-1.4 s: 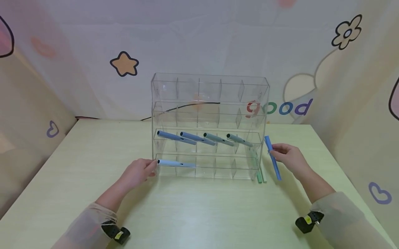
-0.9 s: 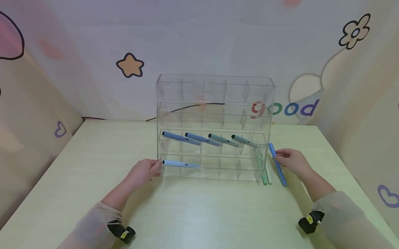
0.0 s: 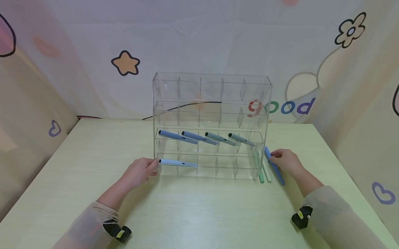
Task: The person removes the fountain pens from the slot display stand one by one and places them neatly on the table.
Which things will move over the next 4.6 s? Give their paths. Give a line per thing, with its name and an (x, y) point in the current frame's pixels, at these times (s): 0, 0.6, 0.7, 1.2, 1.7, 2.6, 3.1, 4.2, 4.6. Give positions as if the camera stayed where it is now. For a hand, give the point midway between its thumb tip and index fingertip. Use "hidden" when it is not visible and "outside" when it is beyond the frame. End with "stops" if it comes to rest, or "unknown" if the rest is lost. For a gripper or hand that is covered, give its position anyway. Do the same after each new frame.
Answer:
right hand: (268, 155) (266, 155) (265, 155) (265, 154) (261, 148) (263, 149) (259, 149) (267, 147) (269, 146)

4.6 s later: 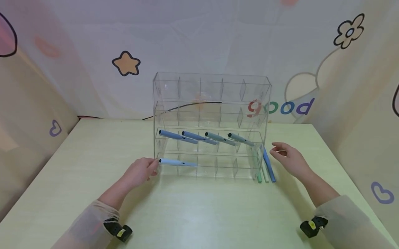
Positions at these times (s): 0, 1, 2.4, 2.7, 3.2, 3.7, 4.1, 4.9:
right hand: (269, 146) (263, 151) (209, 159) (201, 160) (191, 161) (182, 161) (177, 163) (178, 157)

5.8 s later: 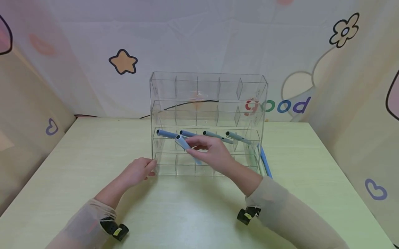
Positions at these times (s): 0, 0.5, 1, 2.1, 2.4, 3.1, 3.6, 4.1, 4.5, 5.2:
pale blue fountain pen: (190, 150) (208, 152) (228, 155) (273, 158) (277, 157) (280, 158) (280, 162) (276, 163) (274, 162) (271, 162)
right hand: (189, 146) (208, 148) (226, 149) (268, 147) (271, 146) (274, 147) (271, 150) (270, 151) stops

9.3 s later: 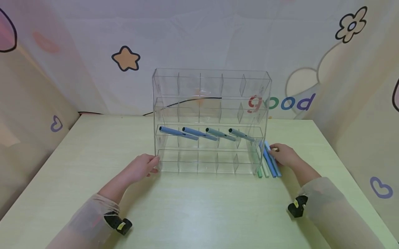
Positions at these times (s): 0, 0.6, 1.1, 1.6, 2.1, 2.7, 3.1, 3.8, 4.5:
right hand: (267, 148) (270, 143) (273, 132) (271, 126) (264, 126) (250, 129) (241, 133) (238, 134) (240, 131)

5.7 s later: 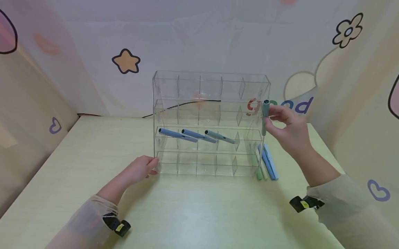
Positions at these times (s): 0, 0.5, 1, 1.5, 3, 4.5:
gray-green fountain pen: (265, 118) (277, 122) (285, 136) (285, 148) (278, 162) (276, 162)
right hand: (264, 116) (274, 118) (281, 127) (280, 138) (272, 151) (271, 150)

